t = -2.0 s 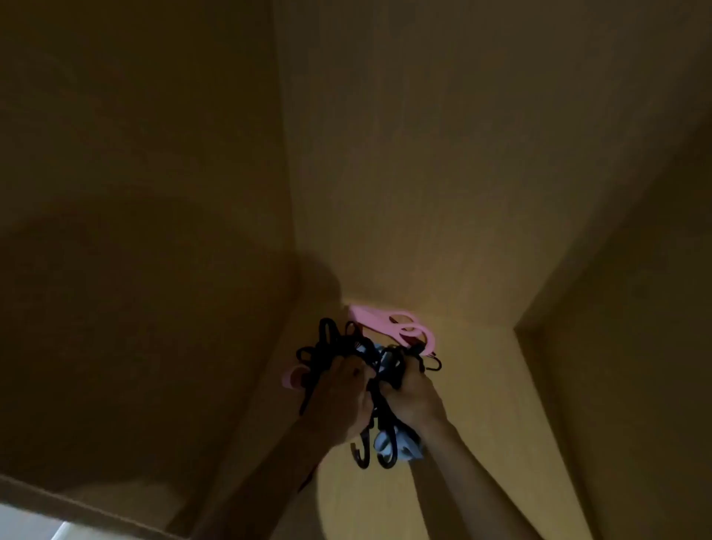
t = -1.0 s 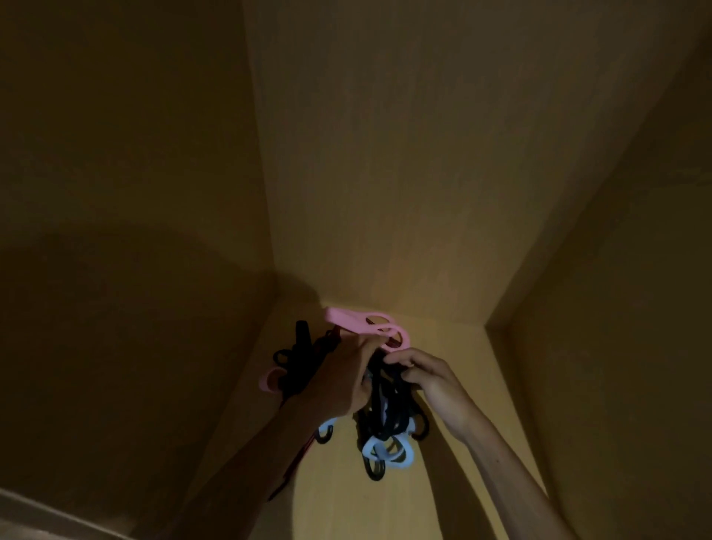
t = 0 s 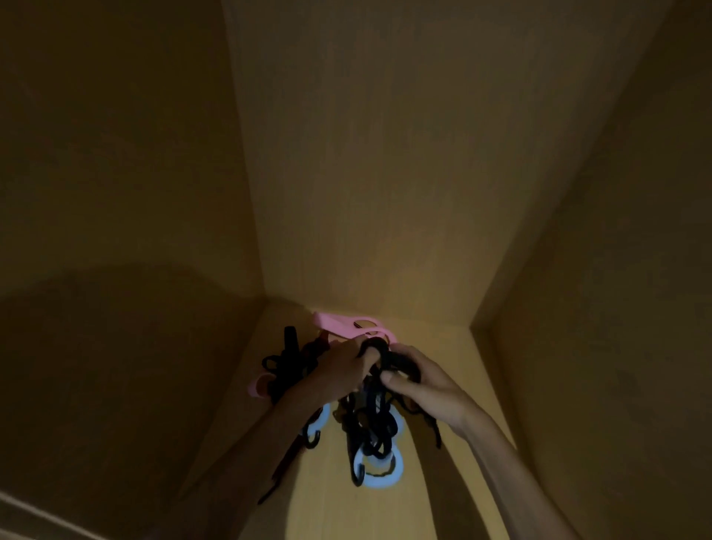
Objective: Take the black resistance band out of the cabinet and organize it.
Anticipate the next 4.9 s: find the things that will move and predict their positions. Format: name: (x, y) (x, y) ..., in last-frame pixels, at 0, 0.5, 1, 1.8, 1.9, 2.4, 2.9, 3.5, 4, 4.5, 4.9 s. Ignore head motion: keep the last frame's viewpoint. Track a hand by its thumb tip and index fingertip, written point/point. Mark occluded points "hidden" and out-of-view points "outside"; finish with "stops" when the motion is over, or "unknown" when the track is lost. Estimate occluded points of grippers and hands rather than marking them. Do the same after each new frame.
black hooked resistance band: (389, 384) (426, 373) (416, 388) (433, 381) (437, 382) (435, 416) (513, 419) (530, 422) (513, 461) stops
black hooked resistance band: (350, 412) (336, 394) (332, 432) (332, 432) (332, 432) (332, 432) (332, 432) (332, 432) (332, 432) (318, 398) (312, 401)
black hooked resistance band: (284, 365) (284, 365) (284, 365) (284, 365) (284, 365) (284, 365) (284, 365) (284, 365) (284, 365) (276, 361) (280, 382)
left hand: (376, 345)/(380, 361) (364, 412)/(377, 389) (377, 385)/(380, 367) (385, 359)/(393, 352) (390, 353)/(393, 338) (374, 344)/(382, 340) (413, 368)/(412, 353) (388, 399)/(393, 401) (348, 373)/(352, 374) (299, 393)/(303, 380) (286, 392)/(284, 385)
right hand: (381, 372)/(378, 355) (408, 351)/(402, 342) (402, 365)/(390, 362) (407, 377)/(406, 373) (386, 400)/(387, 367) (393, 404)/(388, 398) (450, 415)/(451, 427) (507, 483)/(525, 449) (448, 450)/(461, 412) (333, 402)/(335, 381) (322, 378)/(324, 383)

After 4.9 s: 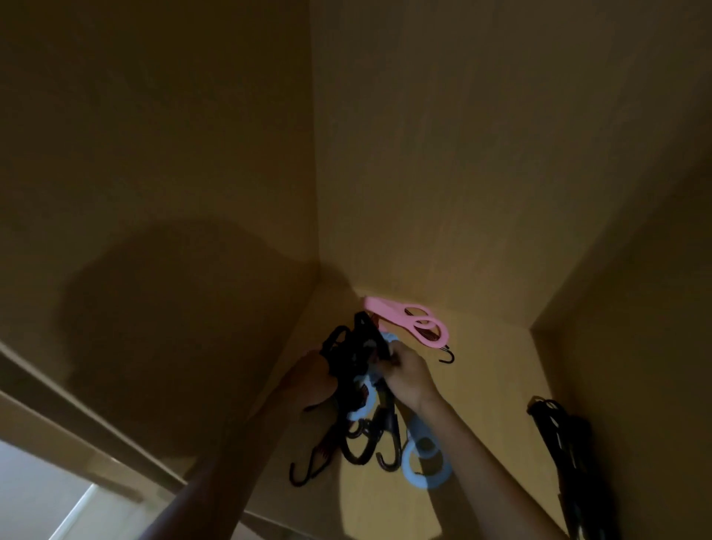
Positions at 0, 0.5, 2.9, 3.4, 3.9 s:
black hooked resistance band: (362, 379) (410, 352) (464, 358) (451, 376) (473, 375)
left hand: (334, 366)/(333, 360) (398, 336)/(393, 326) unknown
right hand: (371, 358)/(373, 363) (432, 308)/(418, 307) (539, 386)/(538, 389) (496, 391)/(516, 395) (499, 360)/(502, 363)

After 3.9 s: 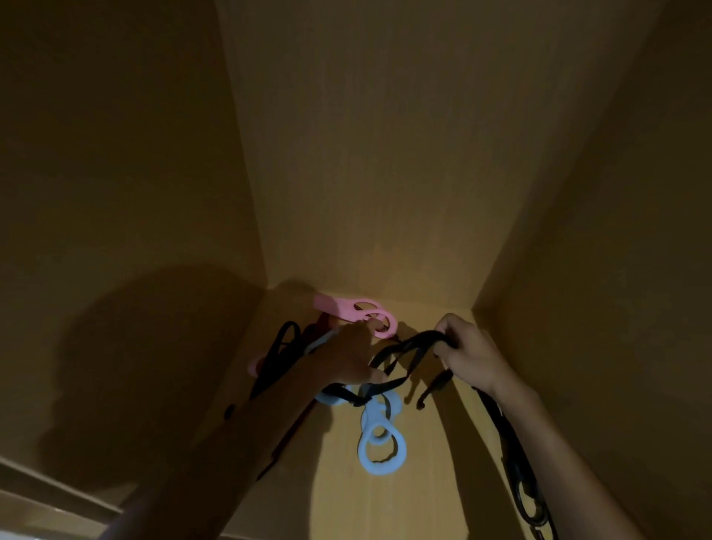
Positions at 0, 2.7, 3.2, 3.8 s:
black hooked resistance band: (406, 359) (483, 405) (467, 431) (467, 431)
black hooked resistance band: (276, 359) (276, 359) (269, 376) (252, 357)
light blue looped exercise band: (378, 410) (378, 410) (333, 367) (357, 378)
left hand: (386, 379)/(379, 332) (319, 332)/(322, 336) (278, 378)/(280, 373) (292, 313)/(295, 320)
right hand: (434, 342)/(437, 344) (448, 426)/(465, 403) (335, 387)/(329, 367) (273, 373)/(280, 330)

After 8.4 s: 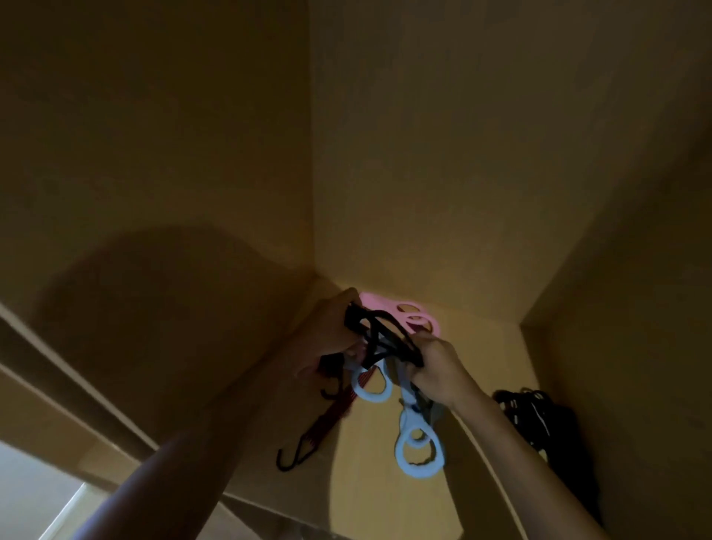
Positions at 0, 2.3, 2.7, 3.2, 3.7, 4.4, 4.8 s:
black hooked resistance band: (376, 337) (484, 362) (513, 358) (522, 313) (514, 354) (517, 413) (515, 417)
left hand: (362, 333)/(361, 314) (415, 381)/(418, 314) (456, 392)/(475, 376) (446, 291)/(450, 290) (430, 292)/(425, 293) (425, 365)/(424, 365) (352, 423)/(363, 404)
right hand: (406, 360)/(404, 359) (488, 348)/(491, 345) (507, 313)/(510, 315) (427, 357)/(431, 335) (436, 375)/(434, 362) (477, 432)/(521, 425) (509, 495)/(508, 454)

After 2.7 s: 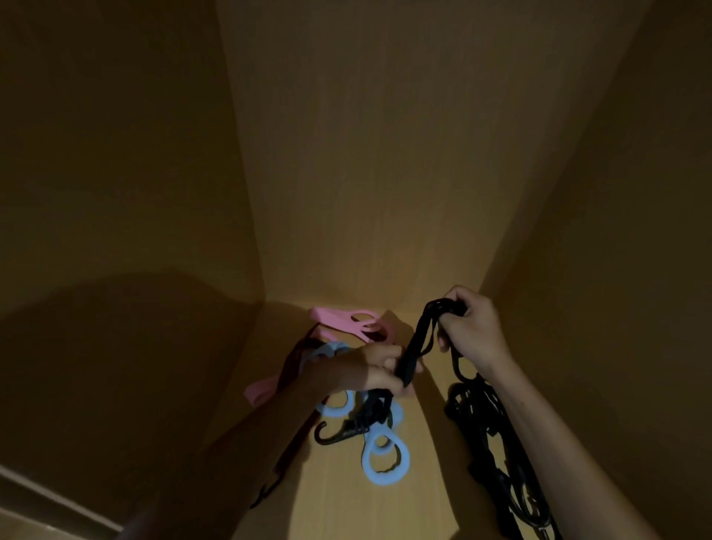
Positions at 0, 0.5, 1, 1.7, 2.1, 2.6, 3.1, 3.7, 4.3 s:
black hooked resistance band: (406, 365) (390, 328) (397, 363) (443, 410) (449, 412) (465, 412) (442, 418) stops
red hooked elastic strap: (298, 418) (298, 418) (298, 418) (298, 418) (298, 418) (298, 418) (298, 414) (292, 341) (287, 285)
light blue looped exercise band: (380, 421) (380, 421) (380, 421) (380, 421) (380, 421) (380, 421) (356, 386) (366, 403) (366, 403)
left hand: (404, 395)/(419, 376) (383, 299)/(385, 298) (369, 301)/(363, 304) (375, 373)/(375, 372) (312, 444)/(320, 422) (324, 368)/(323, 373) (293, 377)/(286, 361) (289, 302)/(298, 290) (305, 333)/(309, 297)
right hand: (439, 312)/(441, 314) (372, 366)/(374, 344) (383, 382)/(381, 369) (431, 429)/(469, 414) (467, 484)/(462, 444) (434, 446)/(449, 425) (364, 405)/(359, 378) (300, 343)/(303, 329) (336, 248)/(322, 259)

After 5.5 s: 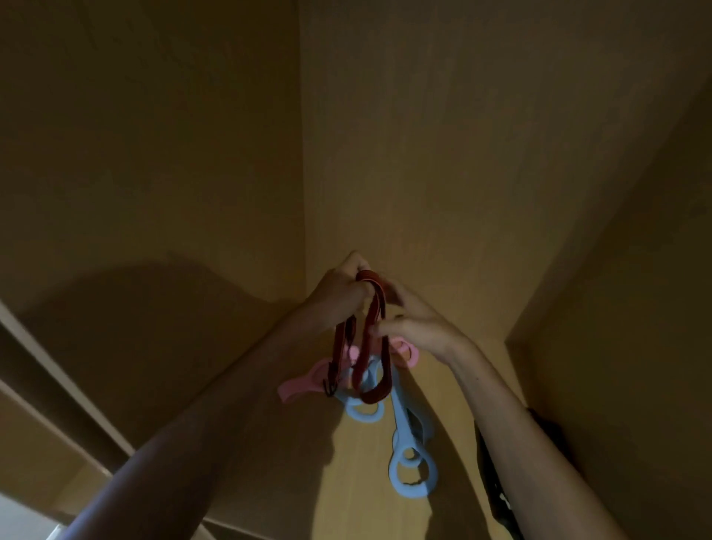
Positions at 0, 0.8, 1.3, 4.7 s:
red hooked elastic strap: (367, 334) (379, 340) (452, 366) (441, 450)
light blue looped exercise band: (400, 412) (400, 412) (400, 412) (371, 424)
left hand: (366, 288)/(370, 281) (390, 306)/(398, 286) (411, 312)/(413, 310) (372, 403)/(368, 394)
right hand: (367, 327)/(363, 283) (342, 351)/(344, 337) (433, 350)/(433, 349) (447, 433)/(464, 442)

